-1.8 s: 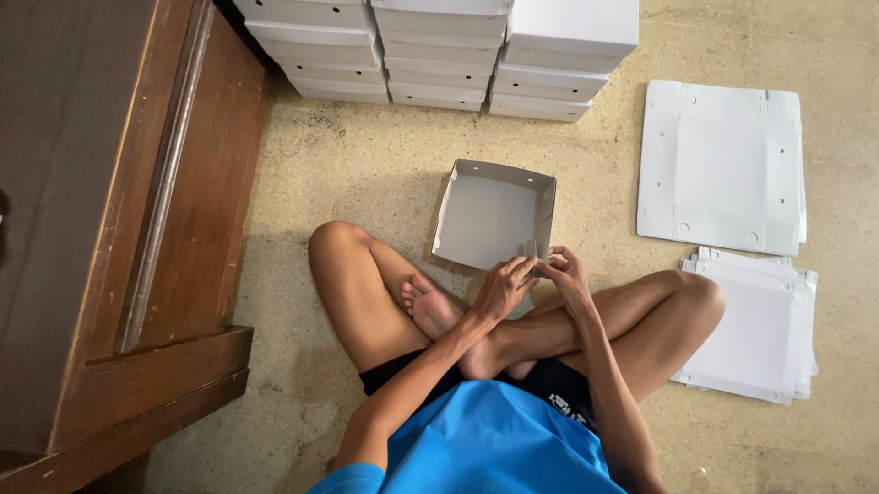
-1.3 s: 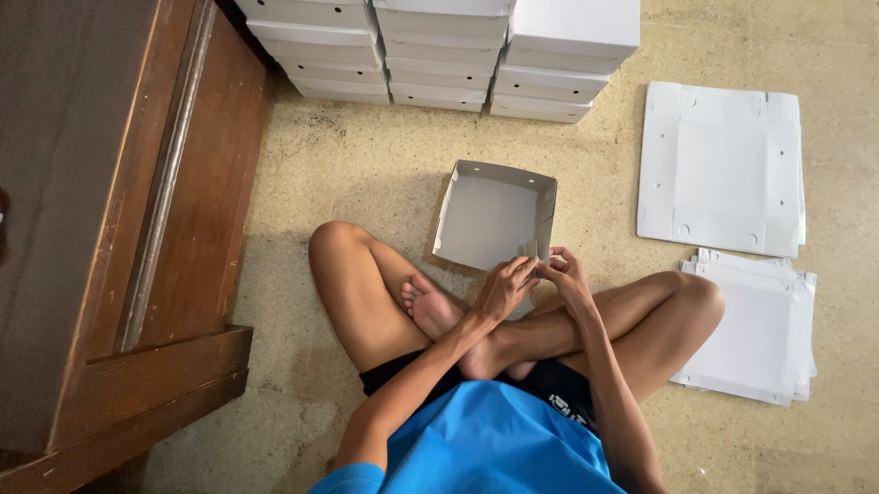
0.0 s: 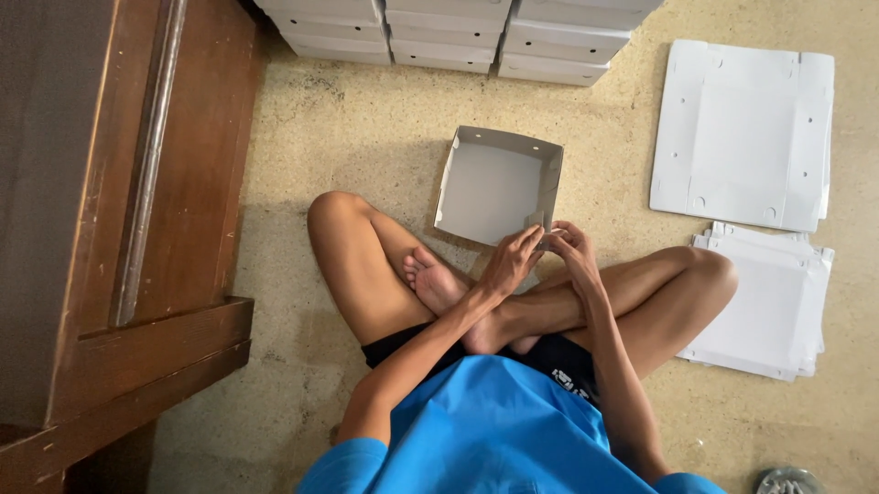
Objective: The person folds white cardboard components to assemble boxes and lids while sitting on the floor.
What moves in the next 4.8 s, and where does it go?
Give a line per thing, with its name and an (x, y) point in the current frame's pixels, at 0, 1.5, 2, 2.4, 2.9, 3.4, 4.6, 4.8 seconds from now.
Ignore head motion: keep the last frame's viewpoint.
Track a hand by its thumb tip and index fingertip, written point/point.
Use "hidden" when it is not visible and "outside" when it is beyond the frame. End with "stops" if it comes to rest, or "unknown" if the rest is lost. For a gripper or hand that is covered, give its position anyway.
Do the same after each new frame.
deep white cardboard box: (497, 188) (502, 199) (512, 202) (505, 197) (507, 204) (499, 195) (371, 124) (367, 119)
left hand: (544, 252)/(545, 227) (454, 200)/(431, 154) (457, 196)/(448, 152) (460, 184)/(436, 129) (445, 203)/(447, 193) (448, 221)/(437, 189) (315, 158)/(296, 131) (307, 157)/(296, 137)
right hand: (545, 235)/(548, 226) (552, 235)/(559, 212) (574, 181)/(597, 148) (549, 233)/(592, 202) (553, 191)/(588, 169) (542, 241)/(544, 212) (529, 222)/(527, 217) (525, 224)/(524, 218)

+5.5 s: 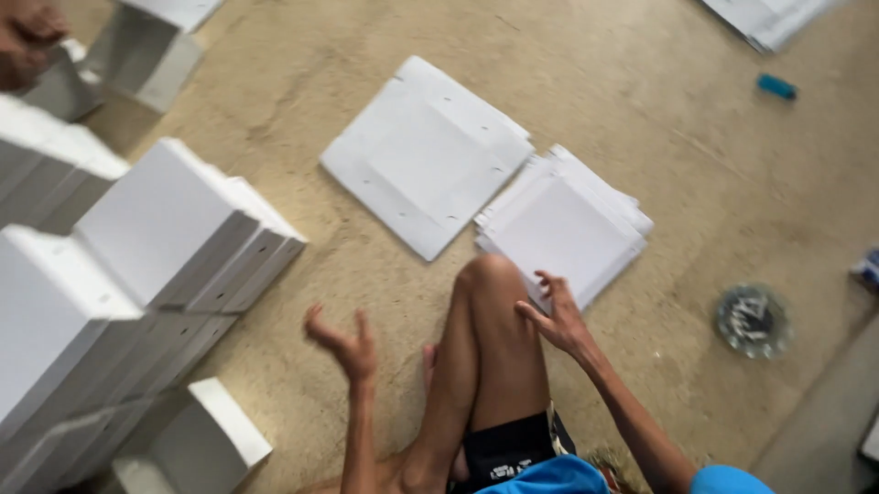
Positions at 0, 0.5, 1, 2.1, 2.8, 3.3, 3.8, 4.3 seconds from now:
white cardboard lid sheet: (560, 233) (560, 233) (559, 226) (589, 192) (327, 359) (323, 338) (319, 333) (316, 334)
left hand: (359, 311)/(318, 306) (528, 230)/(499, 191) (526, 230)/(506, 197) (468, 198)/(456, 197) (310, 401)/(303, 405) (335, 395)/(316, 380) (330, 394)/(310, 380) (328, 408)/(303, 390)
right hand: (519, 305)/(540, 273) (584, 269)/(611, 254) (593, 264)/(618, 264) (641, 213)/(641, 232) (363, 428)/(341, 405) (341, 419)/(331, 412) (338, 397)/(334, 395) (357, 403)/(338, 394)

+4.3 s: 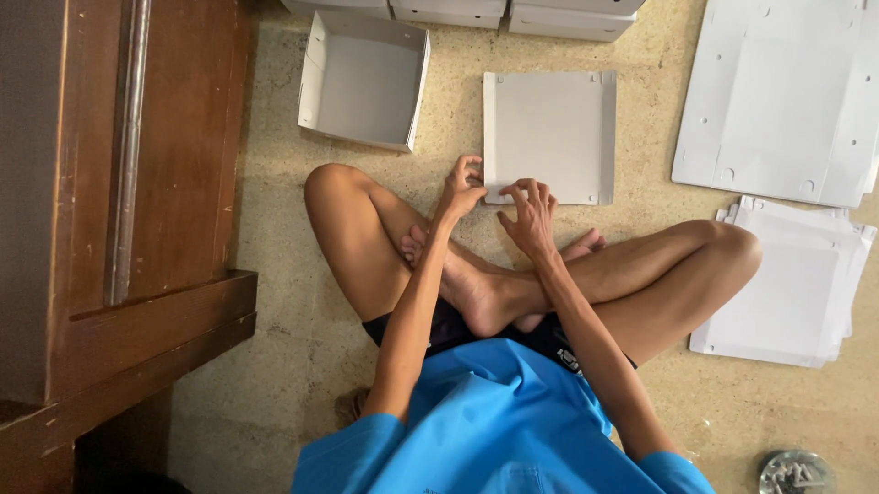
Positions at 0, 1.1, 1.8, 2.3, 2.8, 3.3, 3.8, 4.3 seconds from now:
white cardboard lid sheet: (549, 139) (527, 146) (524, 137) (525, 139) (523, 137) (519, 137) (511, 143) (510, 145)
left hand: (483, 193)/(480, 160) (522, 223)/(524, 213) (530, 204)/(533, 206) (532, 206)/(534, 208) (528, 213)/(536, 208) (530, 214)/(537, 210) (527, 225)/(528, 219) (511, 225)/(518, 219)
right hand: (502, 217)/(504, 195) (539, 219)/(545, 206) (540, 215)/(562, 195) (535, 214)/(557, 196) (536, 214)/(557, 196) (535, 212)/(555, 200) (532, 218)/(541, 205) (524, 221)/(530, 210)

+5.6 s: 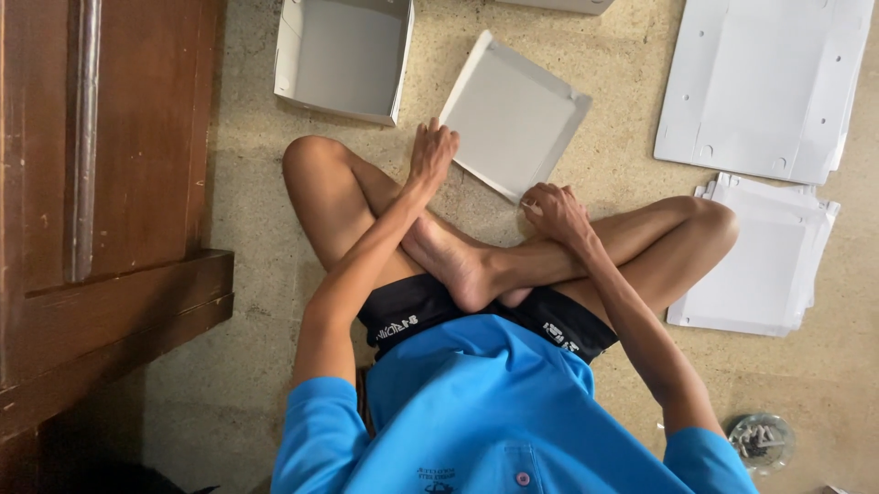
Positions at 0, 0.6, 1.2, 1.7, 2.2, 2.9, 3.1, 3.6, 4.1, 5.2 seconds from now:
white cardboard lid sheet: (514, 119) (522, 133) (538, 143) (545, 132) (547, 132) (546, 133) (546, 134) (550, 137) (552, 139) (540, 141)
left hand: (443, 145)/(445, 146) (477, 183)/(461, 150) (475, 184)/(472, 165) (486, 176)/(472, 156) (482, 181)/(476, 157) (489, 176)/(474, 159) (489, 176)/(476, 159) (484, 180)/(486, 161) (491, 186)/(488, 164) (479, 180)/(480, 165)
right hand: (526, 209)/(525, 200) (485, 202)/(486, 200) (478, 183)/(483, 181) (486, 171)/(494, 172) (488, 169)/(492, 172) (489, 187)/(487, 174) (489, 185)/(488, 175) (492, 182)/(489, 175) (494, 186)/(489, 176) (483, 193)/(484, 187)

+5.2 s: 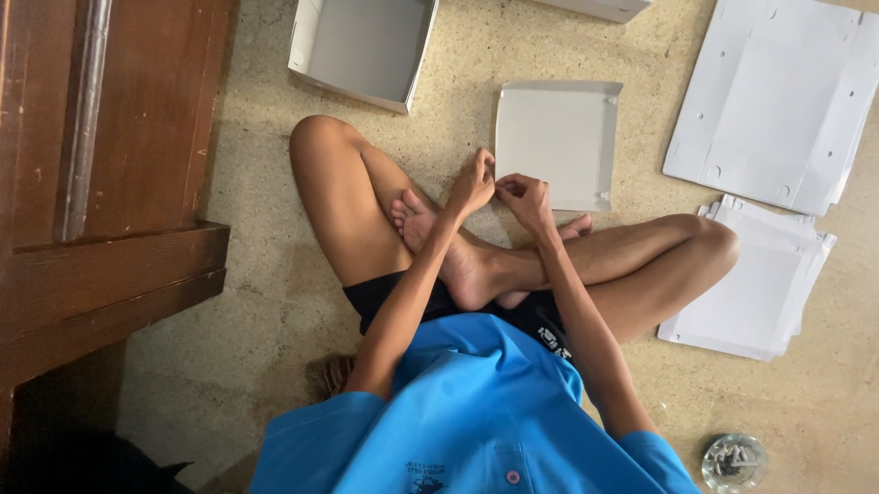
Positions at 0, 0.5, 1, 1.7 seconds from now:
white cardboard lid sheet: (556, 144) (526, 143) (517, 145) (507, 136)
left hand: (490, 177)/(493, 162) (485, 152)/(448, 115) (520, 178)/(521, 150) (525, 201)/(524, 190)
right hand: (493, 190)/(495, 184) (483, 216)/(481, 205) (515, 185)/(508, 180) (556, 194)/(556, 187)

